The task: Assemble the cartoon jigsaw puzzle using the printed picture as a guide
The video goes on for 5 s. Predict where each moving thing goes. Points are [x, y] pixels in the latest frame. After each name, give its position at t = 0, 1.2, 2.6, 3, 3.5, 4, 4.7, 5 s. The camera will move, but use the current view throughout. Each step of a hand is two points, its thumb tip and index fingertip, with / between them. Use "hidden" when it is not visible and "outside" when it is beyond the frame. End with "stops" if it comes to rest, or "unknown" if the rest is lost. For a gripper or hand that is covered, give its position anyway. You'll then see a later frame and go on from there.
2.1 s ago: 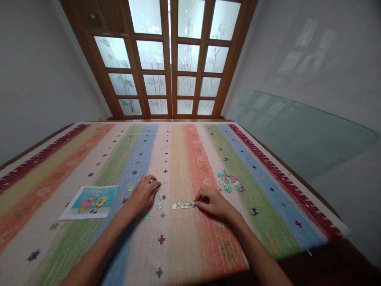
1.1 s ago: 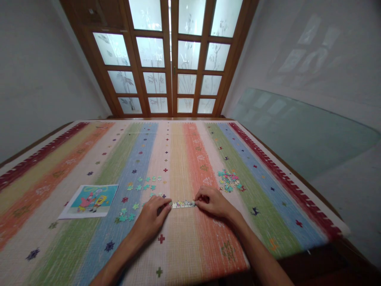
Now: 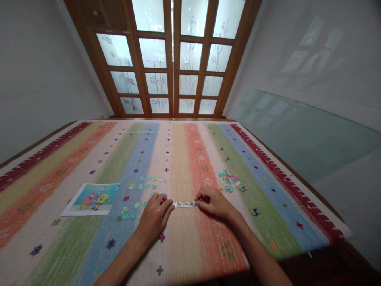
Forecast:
pale green edge puzzle piece: [161, 195] [161, 195] [163, 194] [166, 193] [190, 208] [195, 202] stops
left hand: [172, 205]/[174, 207] [170, 217]/[172, 206] [161, 196]/[163, 198] [166, 196]/[167, 197] [194, 211]/[191, 211] [194, 224]/[198, 212] stops
right hand: [199, 203]/[198, 203] [194, 202]/[194, 205] [201, 191]/[201, 195] [198, 193]/[198, 196] [191, 209]/[190, 208] [198, 201]/[195, 203] [199, 205]/[195, 203] [199, 205]/[195, 203]

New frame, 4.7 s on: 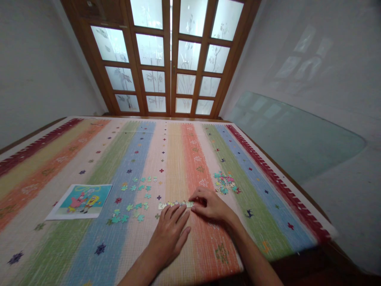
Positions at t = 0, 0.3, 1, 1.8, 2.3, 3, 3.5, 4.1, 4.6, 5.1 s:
light green corner puzzle piece: [136, 214] [136, 214] [136, 214] [136, 214] [140, 215] [187, 210] [191, 208] [193, 202] stops
left hand: [186, 227]/[194, 213] [187, 228]/[194, 213] [187, 228]/[191, 217] [134, 217]/[134, 213] [139, 216]/[138, 217] [188, 216]/[185, 213] [189, 211]/[189, 211] [183, 215]/[191, 208] [181, 228]/[186, 217] [180, 228]/[185, 217]
right hand: [194, 207]/[190, 205] [194, 207]/[190, 205] [194, 208]/[190, 205] [194, 207]/[189, 206] [193, 208]/[189, 206] [194, 215]/[190, 212] [191, 212]/[190, 207] [192, 203]/[190, 199] [193, 204]/[193, 204] [195, 205]/[194, 206]

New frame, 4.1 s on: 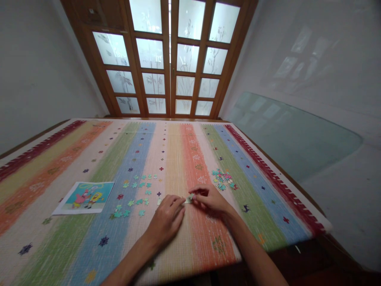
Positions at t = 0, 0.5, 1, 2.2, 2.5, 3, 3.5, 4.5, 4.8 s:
left hand: [182, 209]/[189, 203] [179, 222]/[185, 211] [179, 222]/[184, 211] [178, 223]/[185, 212] [178, 222]/[183, 211] [178, 222]/[183, 212] [178, 222]/[184, 210] [159, 218]/[167, 211] [132, 194]/[134, 186]
right hand: [190, 198]/[189, 195] [192, 200]/[192, 200] [194, 200]/[193, 202] [194, 202]/[194, 202] [198, 200]/[195, 199] [196, 202]/[195, 202] [193, 202]/[195, 202] [193, 192]/[198, 201] [194, 191]/[199, 199]

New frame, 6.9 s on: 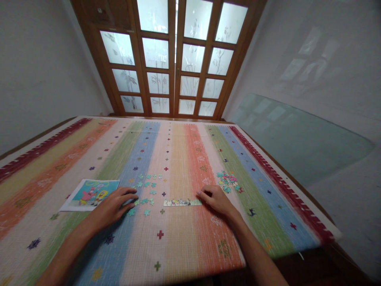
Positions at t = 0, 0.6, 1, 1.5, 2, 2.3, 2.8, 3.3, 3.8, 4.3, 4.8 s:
left hand: [134, 203]/[138, 200] [123, 200]/[129, 201] [122, 205]/[127, 202] [126, 198]/[131, 198] [126, 199]/[128, 199] [125, 200]/[128, 199] [125, 199]/[130, 198] [125, 200]/[130, 198] [125, 200]/[130, 199] [123, 200]/[129, 199] [141, 204]/[145, 203]

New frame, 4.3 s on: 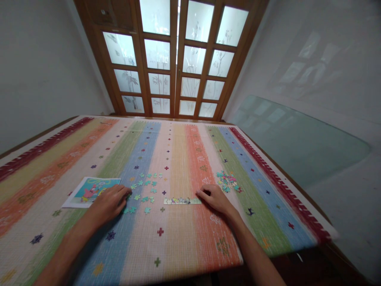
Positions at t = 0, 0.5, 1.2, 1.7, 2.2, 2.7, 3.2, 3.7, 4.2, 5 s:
turquoise edge puzzle piece: [145, 199] [145, 199] [146, 200] [161, 206] [189, 190] [198, 194] stops
left hand: [124, 198]/[130, 197] [142, 202]/[145, 201] [142, 200]/[144, 201] [158, 203]/[159, 202] [173, 213]/[177, 214] [180, 222]/[184, 215] stops
right hand: [197, 192]/[203, 200] [197, 192]/[203, 200] [194, 190]/[197, 199] [162, 207]/[160, 200] [189, 190]/[186, 188] [199, 194]/[197, 195] [201, 194]/[199, 196] [201, 195]/[198, 195] [201, 196]/[198, 195] [203, 202]/[199, 196]

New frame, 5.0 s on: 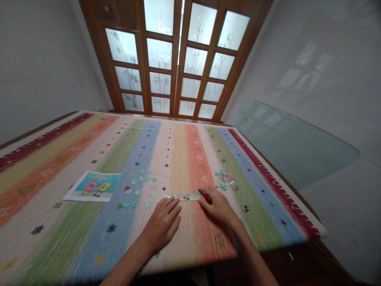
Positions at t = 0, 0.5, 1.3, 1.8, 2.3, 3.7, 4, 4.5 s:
teal puzzle piece: [154, 187] [154, 187] [154, 187] [154, 187] [154, 187] [165, 187] [167, 190] [168, 191]
left hand: [177, 216]/[183, 211] [177, 217]/[184, 211] [177, 217]/[183, 210] [175, 216]/[182, 213] [172, 219]/[181, 213] [163, 188]/[167, 188] [165, 190]/[168, 193] [167, 190]/[168, 193]
right hand: [201, 199]/[198, 193] [201, 198]/[199, 193] [201, 196]/[200, 194] [211, 192]/[209, 193] [210, 195]/[206, 197] [209, 196]/[205, 197] stops

